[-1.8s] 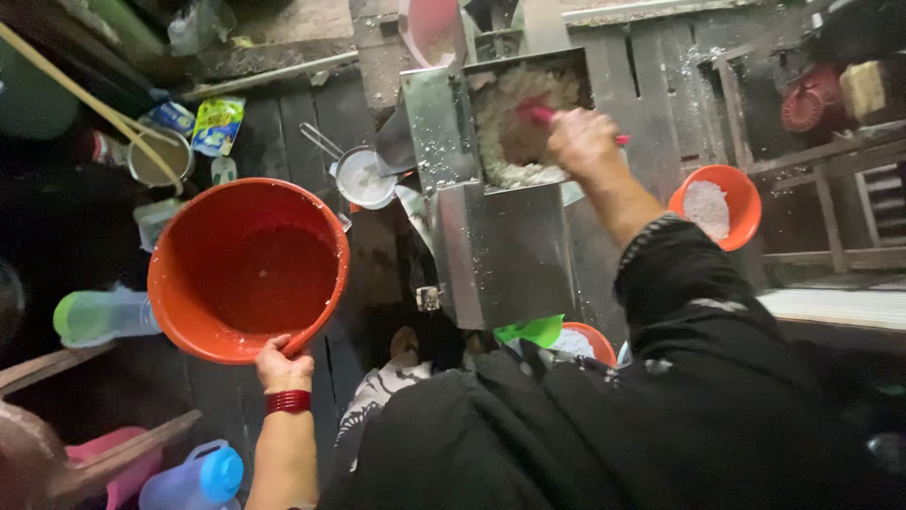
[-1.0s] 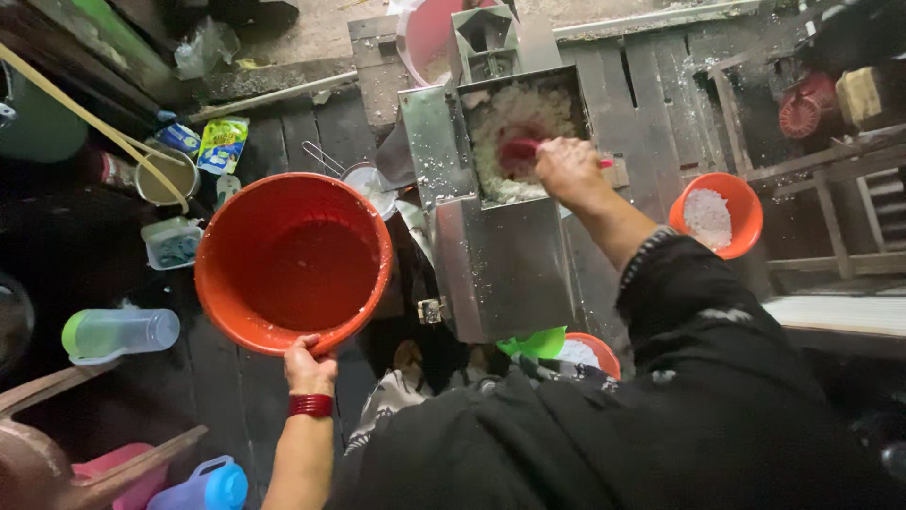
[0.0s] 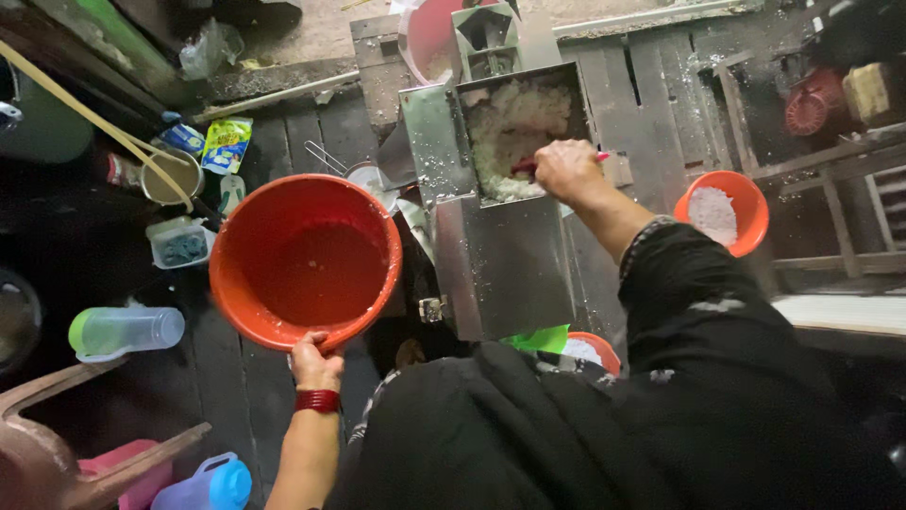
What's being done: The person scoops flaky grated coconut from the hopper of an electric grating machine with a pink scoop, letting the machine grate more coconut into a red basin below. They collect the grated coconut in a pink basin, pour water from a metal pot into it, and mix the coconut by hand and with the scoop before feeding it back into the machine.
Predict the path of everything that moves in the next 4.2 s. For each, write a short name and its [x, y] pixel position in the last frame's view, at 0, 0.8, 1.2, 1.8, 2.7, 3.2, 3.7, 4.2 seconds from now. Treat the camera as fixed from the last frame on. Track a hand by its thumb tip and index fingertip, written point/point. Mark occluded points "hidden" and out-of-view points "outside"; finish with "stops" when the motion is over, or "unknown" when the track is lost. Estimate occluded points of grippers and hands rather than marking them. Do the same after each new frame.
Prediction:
large red plastic basin: [306, 262] [316, 259] [311, 268] [284, 289] [292, 276] [297, 271] stops
pink plastic scoop: [552, 163] [561, 126] [570, 130] [567, 134] [564, 147] [552, 148] [560, 158] [559, 143]
left hand: [320, 328]/[316, 325] [327, 323]/[325, 322] [325, 331]/[320, 331] [306, 351]/[303, 349] [310, 339]/[304, 341] [315, 332]/[310, 334] stops
right hand: [547, 167]/[552, 169] [554, 136]/[562, 145] [550, 150]/[575, 146] [568, 134]/[570, 139] [550, 163]/[573, 156] [550, 159]/[552, 159] [536, 174]/[560, 166] [545, 161]/[566, 154]

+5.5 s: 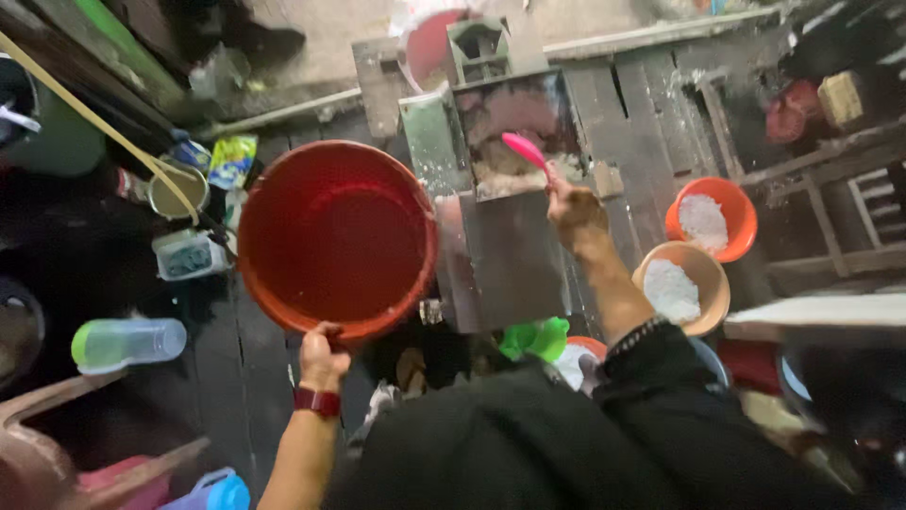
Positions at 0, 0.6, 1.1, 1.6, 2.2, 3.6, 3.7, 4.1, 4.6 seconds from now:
large red plastic basin: [337, 241] [477, 249] [636, 174] [608, 174] [420, 190] [302, 247] [296, 239] [237, 238] [254, 132]
pink plastic scoop: [538, 160] [611, 157] [783, 258] [782, 246] [604, 146] [582, 154] [564, 167] [575, 161] [543, 205]
left hand: [329, 319]/[333, 319] [406, 383]/[414, 344] [345, 467]/[367, 418] [373, 501]/[416, 463] [321, 306]/[312, 268] [292, 307]/[296, 308] [290, 300]/[292, 299] [260, 297]/[261, 293] [250, 188]/[258, 185]
right hand: [548, 185]/[549, 163] [576, 222]/[572, 209] [688, 275]/[704, 250] [696, 255]/[686, 264] [549, 189]/[562, 174] [578, 174]/[580, 175] [558, 179]/[562, 180] [574, 179]/[573, 174] [544, 209]/[544, 219]

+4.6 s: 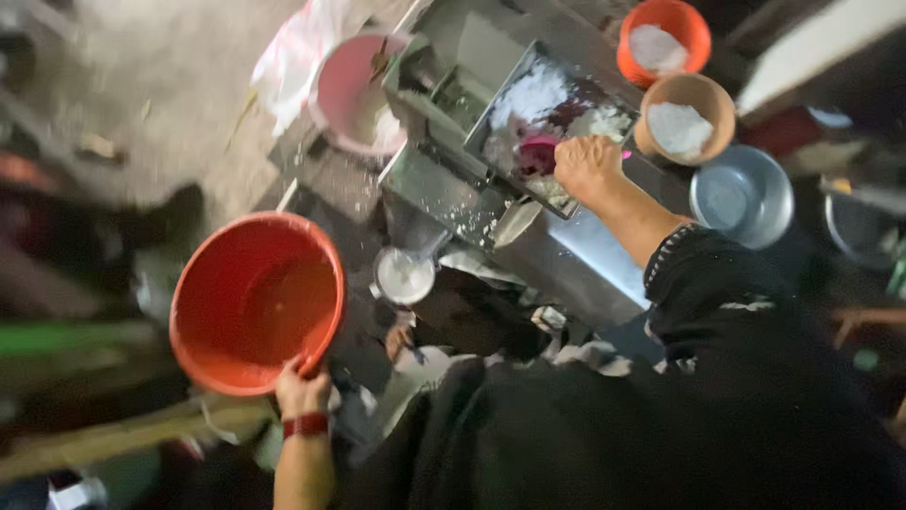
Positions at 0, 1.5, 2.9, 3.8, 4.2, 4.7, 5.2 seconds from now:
large red plastic basin: [258, 303] [260, 211] [289, 202] [298, 199] [297, 218] [297, 232] [297, 244]
pink plastic scoop: [561, 153] [582, 129] [562, 173] [549, 190] [581, 179] [572, 183] [577, 171]
left hand: [299, 349]/[302, 340] [262, 275]/[270, 268] [273, 260]/[279, 255] [272, 251]/[273, 253] [278, 279]/[285, 275] [280, 295]/[280, 292] [288, 300]/[288, 297]
right hand: [566, 156]/[569, 164] [591, 147]/[595, 140] [559, 186]/[560, 190] [541, 200]/[544, 206] [580, 191]/[580, 195] [576, 190]/[578, 193] [583, 185]/[586, 187]

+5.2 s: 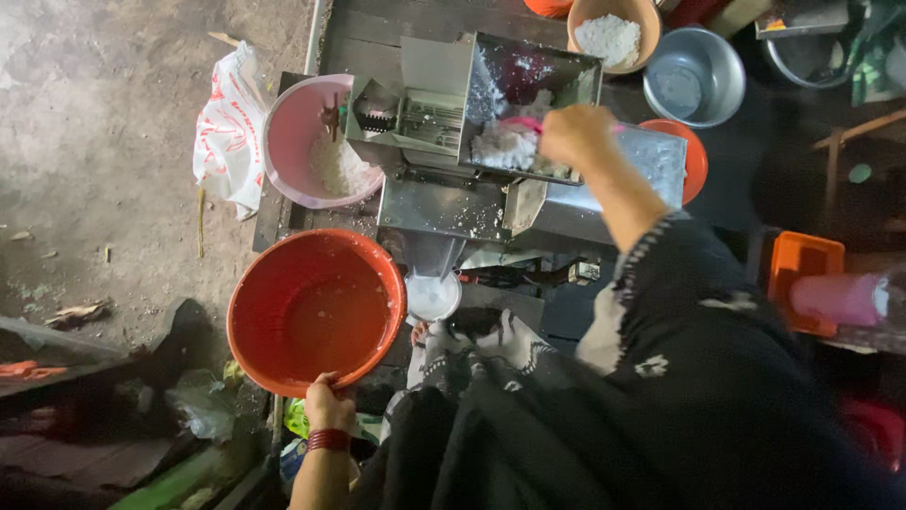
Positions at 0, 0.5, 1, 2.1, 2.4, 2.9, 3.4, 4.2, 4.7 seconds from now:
large red plastic basin: [316, 313] [310, 324] [346, 320] [617, 342] [689, 361] [709, 398] [640, 362] [546, 321] [529, 309]
pink plastic scoop: [545, 127] [583, 137] [554, 120] [803, 438] [803, 438] [803, 438] [803, 438] [539, 316] [489, 299]
left hand: [333, 368]/[332, 366] [333, 376]/[330, 373] [361, 380]/[365, 381] [559, 351]/[560, 350] [633, 370]/[636, 370] [658, 400]/[661, 392] [598, 402]/[591, 381] [516, 394]/[498, 374] [510, 394]/[488, 364]
right hand: [556, 137]/[558, 137] [593, 143]/[604, 151] [556, 132]/[559, 135] [763, 463]/[771, 455] outside outside outside [539, 354]/[549, 325] [487, 314]/[489, 285]

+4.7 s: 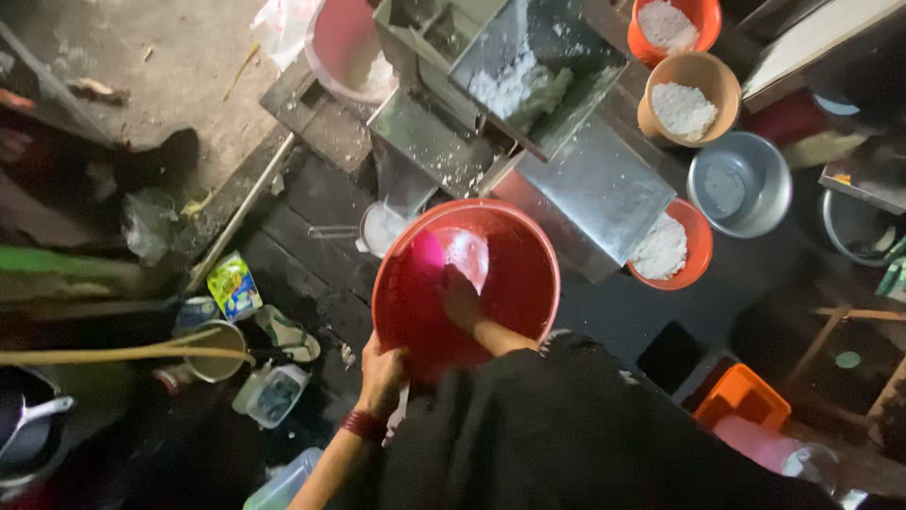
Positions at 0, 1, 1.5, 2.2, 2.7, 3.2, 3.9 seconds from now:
large red plastic basin: [466, 290] [263, 229] [287, 224] [309, 222] [295, 227] [276, 214] [271, 226]
pink plastic scoop: [439, 266] [541, 123] [585, 104] [571, 116] [561, 129] [552, 131] [610, 98]
left hand: [405, 353]/[402, 317] [253, 294]/[242, 287] [264, 284]/[264, 283] [283, 277]/[275, 271] [273, 280]/[267, 279] [259, 271]/[256, 267] [258, 281]/[259, 276]
right hand: [430, 280]/[448, 257] [556, 146]/[556, 132] [595, 119]/[598, 125] [578, 139]/[580, 141] [576, 141]/[583, 140] [563, 144]/[567, 150] [615, 130]/[623, 119]

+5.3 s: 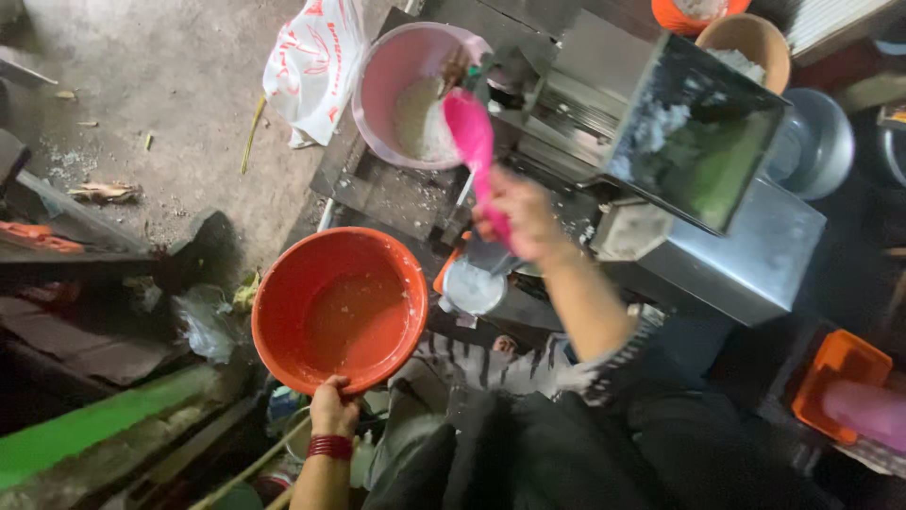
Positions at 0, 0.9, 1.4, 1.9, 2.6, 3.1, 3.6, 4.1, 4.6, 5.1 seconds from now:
large red plastic basin: [340, 312] [318, 307] [336, 282] [372, 247] [364, 270] [362, 273] [371, 273] [365, 302] [367, 310] [361, 323]
pink plastic scoop: [478, 163] [477, 157] [431, 161] [687, 122] [637, 173] [646, 172] [671, 144] [672, 129] [688, 93] [665, 147]
left hand: [344, 376]/[344, 367] [304, 374]/[295, 361] [313, 347]/[304, 330] [346, 319]/[339, 306] [356, 335]/[353, 335] [354, 341]/[347, 339] [365, 342]/[358, 338] [366, 365]/[365, 364] [370, 377]/[360, 370] [368, 382]/[358, 381]
right hand: [492, 196]/[481, 171] [456, 148]/[460, 146] [422, 168]/[423, 160] [689, 159]/[685, 154] [641, 171]/[642, 174] [662, 175]/[662, 173] [674, 159]/[678, 154] [671, 139]/[674, 141] [684, 110]/[692, 111] [671, 129]/[677, 118]

